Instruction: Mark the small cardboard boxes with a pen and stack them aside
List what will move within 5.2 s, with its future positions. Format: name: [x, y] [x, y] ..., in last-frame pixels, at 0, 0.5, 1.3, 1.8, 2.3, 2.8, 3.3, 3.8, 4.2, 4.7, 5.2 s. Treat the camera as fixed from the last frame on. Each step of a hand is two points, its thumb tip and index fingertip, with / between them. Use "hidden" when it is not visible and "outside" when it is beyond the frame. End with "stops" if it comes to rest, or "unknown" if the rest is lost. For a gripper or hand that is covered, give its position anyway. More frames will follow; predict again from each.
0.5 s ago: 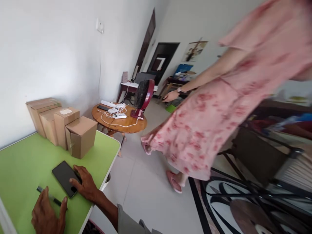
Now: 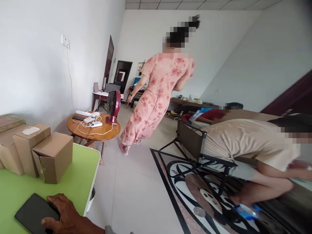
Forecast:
right hand: outside/[44, 200] outside/[46, 199] outside/[49, 206] unknown

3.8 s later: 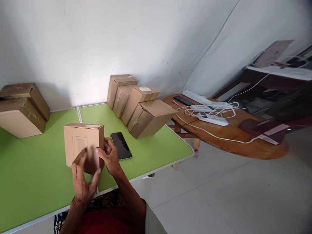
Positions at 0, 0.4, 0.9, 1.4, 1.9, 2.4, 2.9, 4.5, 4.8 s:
small cardboard box with black circle mark: [84, 147] [77, 153] [86, 162] [82, 164] [84, 163] [81, 160] [82, 166] [82, 161] [85, 163]
black and clear pen: [111, 153] [111, 153] [111, 153] [111, 153] [107, 150] [105, 148] [107, 156] [99, 131] [90, 129]
left hand: [96, 166]/[85, 152] [74, 153]/[62, 149] [74, 149]/[73, 146] [73, 146]/[67, 141] [71, 151]/[69, 148] [64, 150]/[66, 146] [67, 156]/[66, 149] [60, 153]/[56, 144] [80, 146]/[70, 126]
right hand: [92, 149]/[96, 140] [76, 171]/[72, 153] [76, 146]/[91, 128] [76, 146]/[89, 131] [96, 141]/[98, 136] [107, 147]/[108, 150] [110, 158]/[108, 157] [95, 142]/[101, 145] [92, 143]/[101, 146]

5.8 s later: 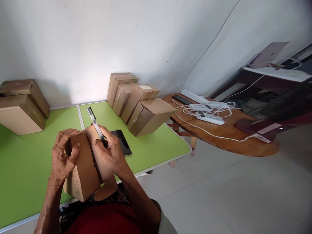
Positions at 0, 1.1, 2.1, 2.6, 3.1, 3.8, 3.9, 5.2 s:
small cardboard box with black circle mark: [88, 164] [89, 177] [86, 173] [91, 165] [87, 161] [86, 147] stops
black and clear pen: [97, 126] [94, 132] [78, 123] [115, 120] [113, 139] [98, 137] [97, 137] [101, 127]
left hand: [77, 142]/[78, 133] [75, 149]/[75, 142] [85, 147]/[81, 138] [77, 148]/[66, 138] [74, 152]/[68, 142] [78, 145]/[71, 135] [78, 146]/[70, 135] [78, 147]/[69, 138]
right hand: [96, 141]/[89, 127] [94, 136]/[93, 142] [78, 132]/[81, 137] [108, 125]/[104, 133] [109, 134]/[96, 135] [81, 136]/[84, 135] [81, 136]/[83, 136] [93, 125]/[92, 130]

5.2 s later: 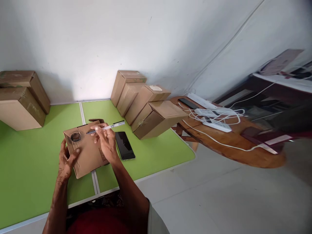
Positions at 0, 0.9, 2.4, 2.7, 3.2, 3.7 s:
small cardboard box with black circle mark: [87, 149] [75, 145] hidden hidden hidden [76, 147]
black and clear pen: [106, 128] [110, 138] stops
black smartphone: [125, 146] [121, 140] hidden [74, 157] [87, 162] [113, 148]
left hand: [79, 148]/[70, 137] [67, 146]/[60, 142] unknown
right hand: [97, 126]/[95, 130] [114, 144]/[122, 140] unknown

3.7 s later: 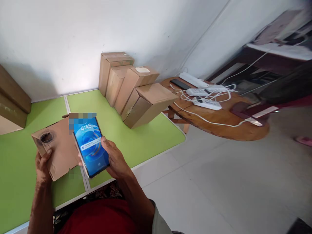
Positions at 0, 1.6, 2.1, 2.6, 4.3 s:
small cardboard box with black circle mark: [59, 148] [123, 161] [160, 117] [154, 123] [154, 123]
black smartphone: [92, 147] [101, 138] stops
larger plain cardboard box: [11, 117] [11, 117] [11, 117] [11, 117] [48, 162]
left hand: [52, 149]/[49, 145] [99, 138]/[114, 138] [145, 122]/[129, 121] [119, 134]/[109, 124] [29, 164]/[44, 155]
right hand: [103, 135]/[86, 142] [132, 178]/[143, 134] [173, 120]/[166, 116] [164, 135]/[173, 131] [71, 149]/[66, 149]

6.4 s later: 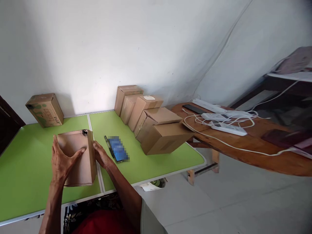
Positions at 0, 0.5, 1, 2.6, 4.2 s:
black and clear pen: [110, 148] [110, 148] [110, 148] [111, 132] [104, 137]
larger plain cardboard box: [76, 158] [76, 169] [74, 169] [79, 164] [79, 164]
left hand: [85, 148]/[57, 134] [77, 142]/[56, 133] [77, 145]/[62, 145] [66, 150]/[68, 152] [65, 151]/[70, 153]
right hand: [93, 142]/[88, 144] [79, 141]/[84, 133] [74, 145]/[80, 132] [114, 121]/[116, 128] [97, 133]/[95, 136]

